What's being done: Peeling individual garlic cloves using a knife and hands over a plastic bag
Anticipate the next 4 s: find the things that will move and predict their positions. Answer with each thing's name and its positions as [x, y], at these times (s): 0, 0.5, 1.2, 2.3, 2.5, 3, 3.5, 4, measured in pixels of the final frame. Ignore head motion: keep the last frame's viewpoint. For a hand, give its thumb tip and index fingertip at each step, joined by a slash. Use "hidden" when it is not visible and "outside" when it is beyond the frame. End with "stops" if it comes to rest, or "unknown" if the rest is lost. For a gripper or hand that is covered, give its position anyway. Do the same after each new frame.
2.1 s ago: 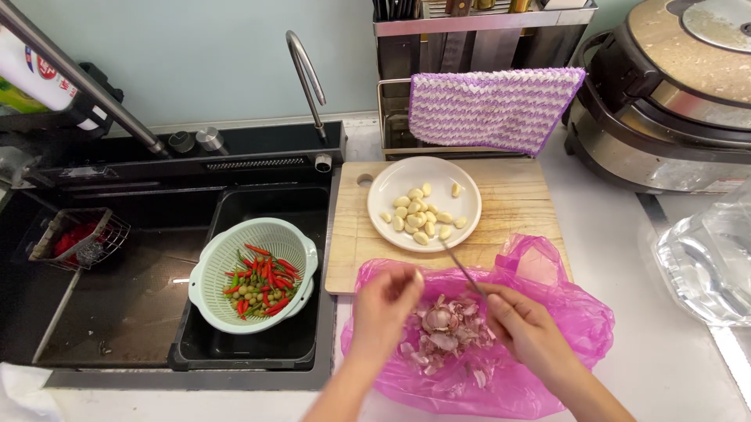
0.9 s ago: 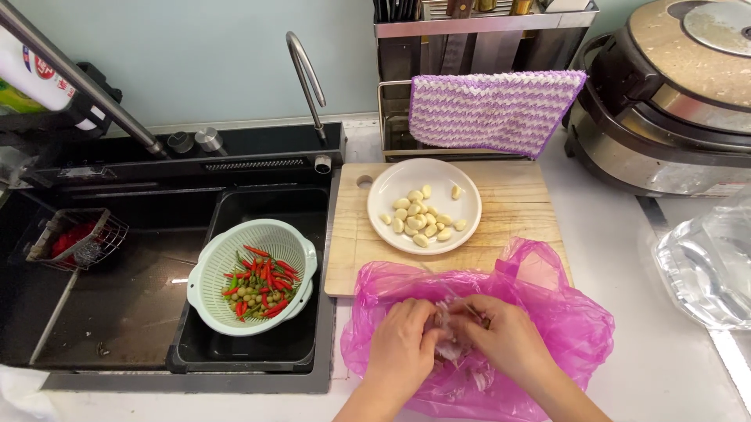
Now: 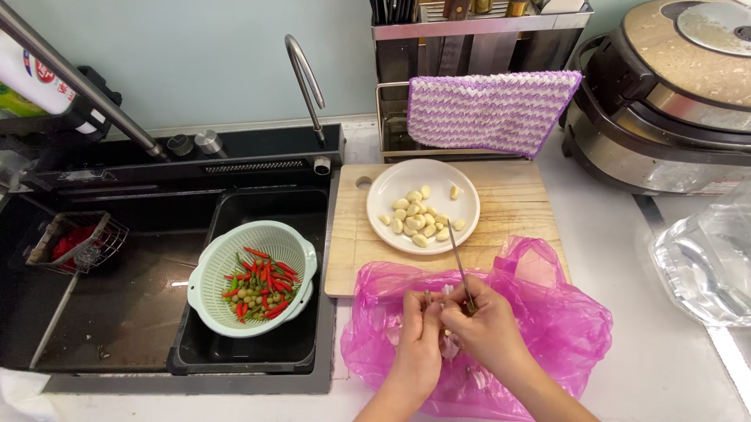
small knife with wooden handle: [469, 300] [488, 293] [492, 298] [463, 310] [466, 311] [460, 303] [464, 296] [468, 304]
partial garlic bulb: [435, 302] [418, 322] hidden [444, 345] stops
small garlic clove: hidden [463, 293] [452, 294] [447, 302] [447, 304] [450, 301] [450, 293] [444, 293]
left hand: [435, 303]/[440, 306] [420, 313]/[421, 315] [457, 311]/[456, 298] [442, 303]/[445, 300] [444, 308]/[448, 302] [448, 304]/[457, 295] [453, 304]/[448, 286] [446, 302]/[439, 290]
right hand: [448, 309]/[454, 313] [467, 289]/[453, 289] [456, 295]/[447, 275] [466, 317]/[447, 283] [464, 320]/[448, 289] [464, 310]/[457, 297] [468, 290]/[463, 297] [471, 297]/[466, 302]

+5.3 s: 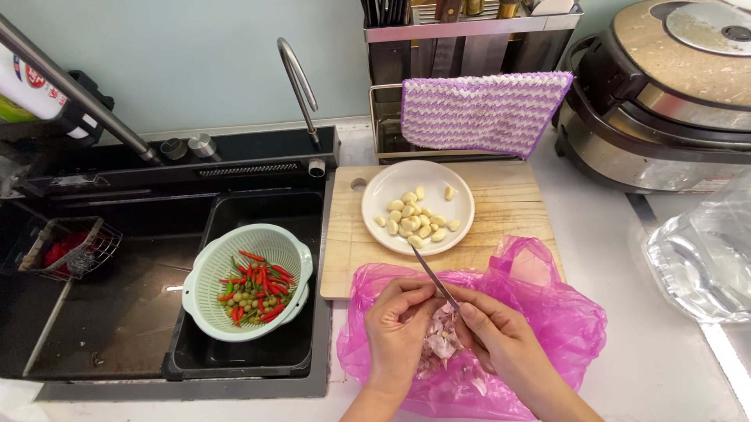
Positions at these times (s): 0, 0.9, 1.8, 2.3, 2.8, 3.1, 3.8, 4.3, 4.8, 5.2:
small knife with wooden handle: [460, 309] [464, 311] [461, 304] [479, 296] [462, 305] [463, 311] [466, 306] [476, 298] [468, 307] [467, 306]
left hand: [442, 300]/[439, 291] [438, 292]/[429, 282] [446, 293]/[438, 289] [447, 290]/[430, 262] [439, 297]/[431, 281] [443, 296]/[440, 289] stops
right hand: [464, 309]/[442, 284] [462, 309]/[447, 280] [465, 304]/[452, 292] [481, 289]/[467, 283] [465, 303]/[442, 283] [461, 306]/[442, 285] [470, 304]/[447, 284] [480, 299]/[460, 277] [467, 310]/[445, 285] [473, 308]/[452, 287]

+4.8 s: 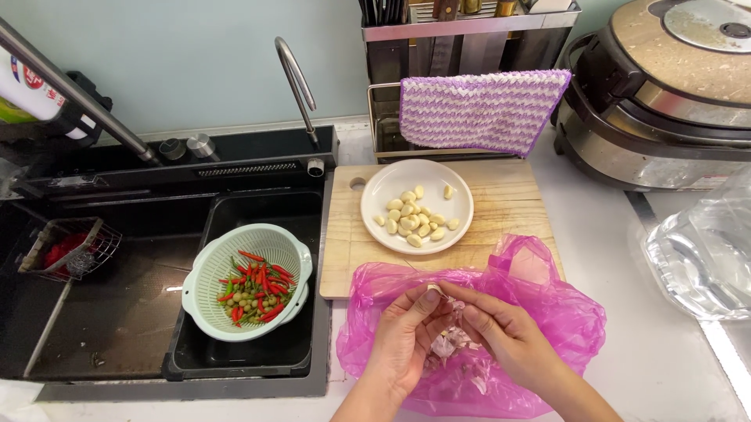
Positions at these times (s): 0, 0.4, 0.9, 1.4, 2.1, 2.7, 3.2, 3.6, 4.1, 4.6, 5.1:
small knife with wooden handle: [466, 307] [465, 306] [461, 307] [474, 299] [469, 309] [471, 303] [480, 298] [472, 305] [469, 312] [481, 294] [500, 303]
small garlic clove: [433, 288] [436, 288] [434, 288] [440, 293] [445, 295] [445, 290] [436, 286] [433, 289] [443, 297] [443, 296] [411, 199]
left hand: [437, 295]/[436, 289] [439, 292]/[439, 288] [438, 293]/[434, 288] [444, 300]/[440, 287] [449, 304]/[445, 288] [450, 298]/[448, 283] [440, 291]/[441, 279] [433, 292]/[438, 290] [440, 295]/[444, 303] [443, 302]/[450, 292] [410, 210]/[410, 189]
right hand: [465, 310]/[443, 285] [471, 308]/[450, 287] [464, 309]/[445, 285] [479, 299]/[461, 280] [469, 312]/[448, 289] [476, 302]/[454, 285] [483, 297]/[463, 278] [479, 302]/[469, 305] [469, 314]/[448, 288] [486, 299]/[465, 278] [479, 308]/[469, 309]

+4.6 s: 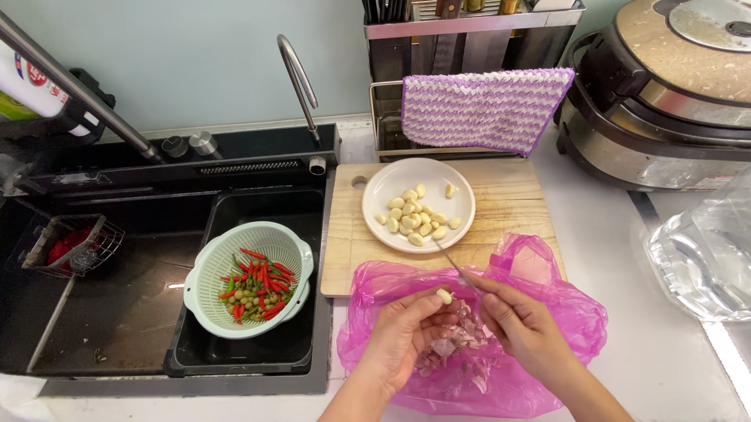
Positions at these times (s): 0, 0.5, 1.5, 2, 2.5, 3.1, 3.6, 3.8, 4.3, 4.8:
small knife with wooden handle: [481, 294] [500, 303] [483, 303] [487, 299] [492, 295] [484, 301] [494, 296] [490, 304] stops
partial garlic bulb: [442, 346] [442, 346] [440, 300] [446, 300] [446, 307] [439, 302] [400, 294] [410, 300] [425, 294] [426, 294]
small garlic clove: [444, 295] [412, 199] hidden hidden hidden hidden hidden hidden hidden hidden
left hand: [443, 302]/[450, 292] [411, 209]/[411, 189] [454, 318]/[448, 277] [432, 288]/[439, 301] [472, 324]/[449, 303] [450, 318]/[442, 274] [398, 295]/[415, 292] [424, 298]/[423, 299] [423, 282]/[440, 293] [423, 294]/[427, 287]
right hand: [486, 299]/[465, 277] [479, 308]/[469, 309] [451, 306]/[441, 294] [464, 301]/[451, 295] [465, 297]/[460, 300] [461, 295]/[456, 301] [477, 305]/[479, 307] [450, 315]/[457, 315] [457, 300]/[453, 307] [444, 308]/[447, 290]

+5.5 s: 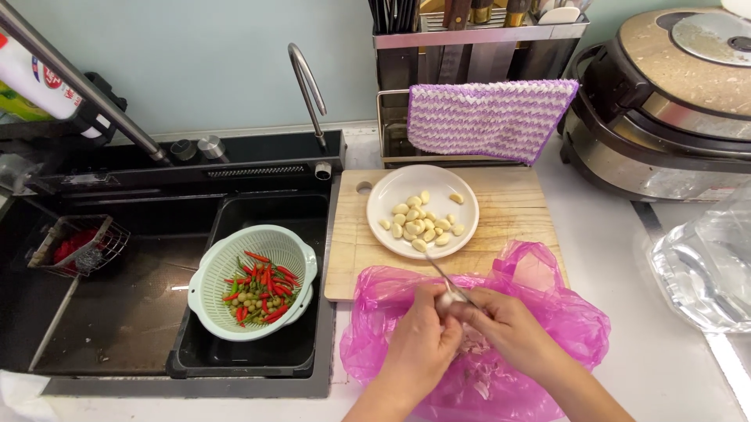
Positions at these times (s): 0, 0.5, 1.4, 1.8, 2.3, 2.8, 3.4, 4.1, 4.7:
small knife with wooden handle: [472, 305] [470, 305] [489, 302] [484, 299] [461, 307] [466, 306] [470, 307] [490, 292] [459, 322]
partial garlic bulb: [448, 302] [441, 302] [420, 313] [441, 350] stops
plump garlic clove: hidden hidden [465, 301] [462, 300] [434, 286] [450, 295] [450, 295] [454, 299] [435, 295]
left hand: [452, 320]/[445, 299] [452, 313]/[434, 300] [422, 322]/[418, 313] [461, 298]/[465, 291] [432, 286]/[438, 283] [447, 294]/[452, 287] [451, 299]/[453, 284] [452, 308]/[452, 294] [435, 298]/[442, 295]
right hand: [456, 309]/[445, 317] [448, 301]/[450, 323] [469, 293]/[449, 291] [463, 291]/[460, 285] [462, 312]/[447, 280] [469, 310]/[454, 285] [474, 301]/[462, 302] [493, 284]/[476, 289] [463, 319]/[442, 289]

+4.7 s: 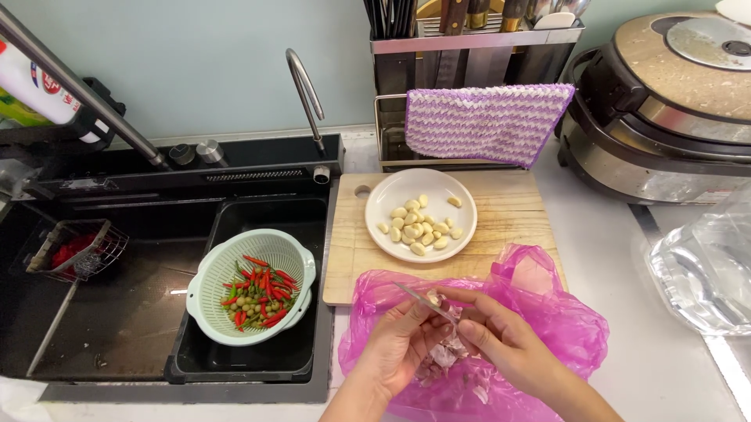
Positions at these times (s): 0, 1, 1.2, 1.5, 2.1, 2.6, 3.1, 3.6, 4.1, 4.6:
small knife with wooden handle: [458, 326] [484, 311] [462, 314] [458, 315] [483, 308] [458, 314] [461, 308] [465, 312] [462, 311] [470, 309]
left hand: [433, 302]/[440, 299] [437, 306]/[440, 286] [441, 305]/[445, 302] [448, 305]/[456, 308] [435, 314]/[431, 284] [435, 298]/[434, 285] [445, 305]/[442, 289] [446, 303]/[440, 285] [454, 306]/[445, 279] [433, 302]/[431, 286]
right hand: [461, 323]/[441, 293] [477, 312]/[456, 293] [465, 317]/[446, 289] [464, 318]/[447, 296] [478, 307]/[465, 296] [460, 311]/[442, 294] [469, 310]/[448, 292] [467, 314]/[446, 292] [465, 314]/[442, 294] [476, 307]/[462, 310]

